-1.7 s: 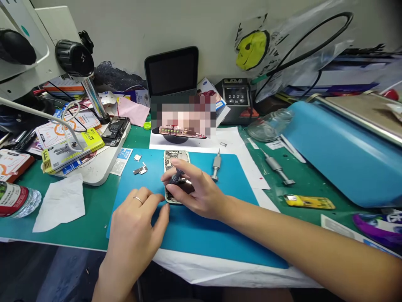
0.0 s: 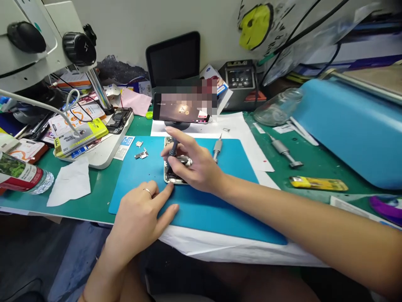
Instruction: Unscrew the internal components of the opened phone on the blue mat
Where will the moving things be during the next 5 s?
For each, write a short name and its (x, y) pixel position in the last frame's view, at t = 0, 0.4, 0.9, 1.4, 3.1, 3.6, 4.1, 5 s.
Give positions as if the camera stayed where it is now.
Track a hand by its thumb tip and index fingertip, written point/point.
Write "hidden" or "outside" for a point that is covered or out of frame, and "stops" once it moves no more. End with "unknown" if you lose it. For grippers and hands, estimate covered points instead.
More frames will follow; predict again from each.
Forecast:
dark gray precision screwdriver: (173, 150) (166, 139) (164, 138) (169, 136) (167, 172) (199, 148) (199, 151) (201, 153)
left hand: (174, 204)/(172, 187) (171, 204)/(171, 185) (170, 198)/(167, 177) (167, 195)/(154, 167) unknown
right hand: (170, 158)/(162, 132) (170, 159)/(169, 130) (170, 166)/(174, 135) (170, 166)/(177, 135) (176, 180)/(163, 177) (213, 147)/(199, 152) (206, 149)/(196, 155) (206, 152)/(199, 158)

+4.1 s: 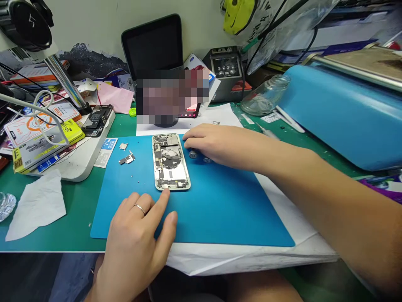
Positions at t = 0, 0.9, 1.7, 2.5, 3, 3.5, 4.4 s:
dark gray precision screwdriver: (192, 152) (194, 154) (191, 154) (191, 140) stops
silver-gray precision screwdriver: (207, 158) (207, 158) (207, 158) (212, 146) (189, 139) (165, 169) (176, 165)
left hand: (171, 213)/(173, 190) (176, 209)/(165, 180) (178, 211)/(167, 180) (179, 213)/(170, 186) (179, 214)/(172, 189) (178, 215)/(172, 194) (177, 217)/(170, 196)
right hand: (197, 148)/(187, 154) (198, 151)/(191, 158) (199, 149)/(187, 151) (216, 143)/(209, 145) (193, 140)/(191, 140) (171, 175)/(160, 167) (173, 184)/(176, 160)

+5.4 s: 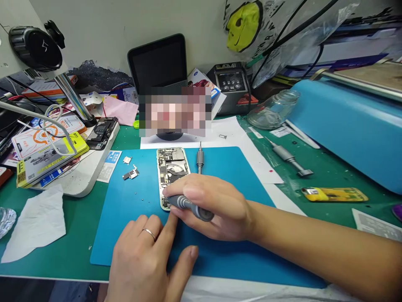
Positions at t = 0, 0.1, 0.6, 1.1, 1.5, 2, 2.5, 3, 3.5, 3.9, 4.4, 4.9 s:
silver-gray precision screwdriver: (187, 204) (187, 203) (187, 202) (186, 201) (187, 201) (187, 201) (188, 201) (186, 198) (175, 200) (169, 200) (169, 198) (168, 196)
left hand: (187, 242)/(177, 220) (187, 243)/(177, 219) (187, 244)/(177, 218) (188, 244)/(177, 216) (188, 244)/(177, 217) (188, 244)/(177, 218) (188, 244)/(177, 217) (190, 243)/(179, 215) (193, 243)/(179, 218) (193, 242)/(180, 220) (193, 245)/(180, 219) (174, 230)/(160, 206)
right hand: (178, 207)/(180, 191) (178, 209)/(177, 191) (179, 209)/(177, 190) (177, 208)/(181, 185) (177, 208)/(181, 185) (177, 206)/(178, 186) (178, 205)/(182, 183) (177, 203)/(180, 180) (172, 208)/(168, 201) (167, 206)/(174, 211) (166, 205)/(173, 209) (168, 204)/(171, 202)

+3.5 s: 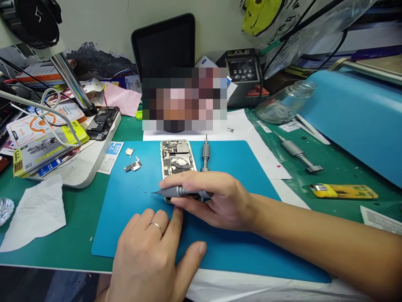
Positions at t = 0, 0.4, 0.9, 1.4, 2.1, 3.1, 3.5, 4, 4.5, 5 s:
silver-gray precision screwdriver: (180, 192) (173, 192) (173, 191) (173, 188) (175, 187) (178, 185) (179, 185) (177, 186) (187, 185) (210, 167)
left hand: (198, 236)/(182, 210) (197, 235)/(183, 213) (197, 237)/(183, 212) (178, 223)/(164, 198) (180, 224)/(166, 194) (179, 224)/(166, 193) (177, 224)/(163, 196) (171, 221)/(142, 184) (163, 209)/(155, 184) (168, 199)/(166, 193)
right hand: (177, 200)/(174, 193) (171, 199)/(179, 203) (170, 197)/(178, 201) (173, 196)/(176, 194) (173, 196)/(172, 188) (174, 194)/(175, 184) (174, 196)/(173, 185) (173, 197)/(175, 187) (179, 196)/(177, 178) (193, 181)/(210, 146)

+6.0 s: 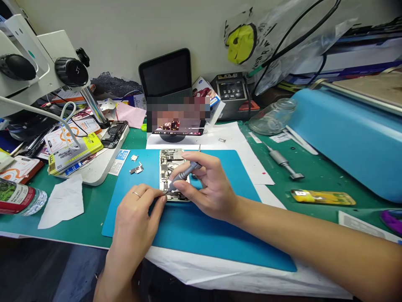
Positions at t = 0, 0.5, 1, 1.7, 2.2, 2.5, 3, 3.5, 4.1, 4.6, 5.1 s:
silver-gray precision screwdriver: (183, 174) (182, 176) (183, 176) (185, 174) (186, 175) (186, 175) (188, 172) (187, 175) (180, 180) (176, 180) (173, 181)
left hand: (162, 196)/(164, 200) (163, 198)/(164, 201) (164, 198)/(165, 202) (165, 199)/(166, 201) (164, 199)/(166, 200) (164, 198)/(166, 199) (165, 200)/(165, 195) (165, 204)/(171, 192) (160, 202)/(168, 191) (162, 203)/(170, 194) (161, 203)/(170, 194)
right hand: (175, 186)/(180, 158) (175, 186)/(180, 159) (176, 188)/(180, 160) (178, 185)/(183, 159) (178, 187)/(186, 161) (179, 185)/(186, 159) (181, 180)/(187, 153) (181, 182)/(185, 159) (176, 191)/(178, 168) (177, 193)/(176, 169) (178, 191)/(169, 165)

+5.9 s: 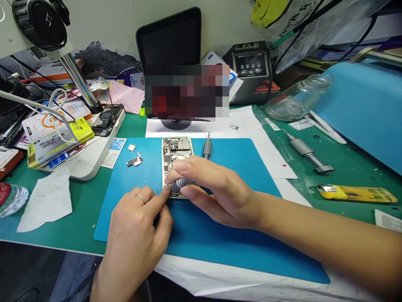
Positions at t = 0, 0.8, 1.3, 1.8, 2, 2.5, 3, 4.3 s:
silver-gray precision screwdriver: (180, 183) (176, 186) (175, 182) (175, 178) (174, 174) (171, 181) (171, 183) (186, 172)
right hand: (186, 190)/(168, 167) (177, 196)/(162, 179) (183, 182)/(158, 172) (173, 183)/(158, 171) (177, 181)/(158, 164) (169, 190)/(153, 179) (173, 189)/(153, 178) (185, 184)/(183, 146)

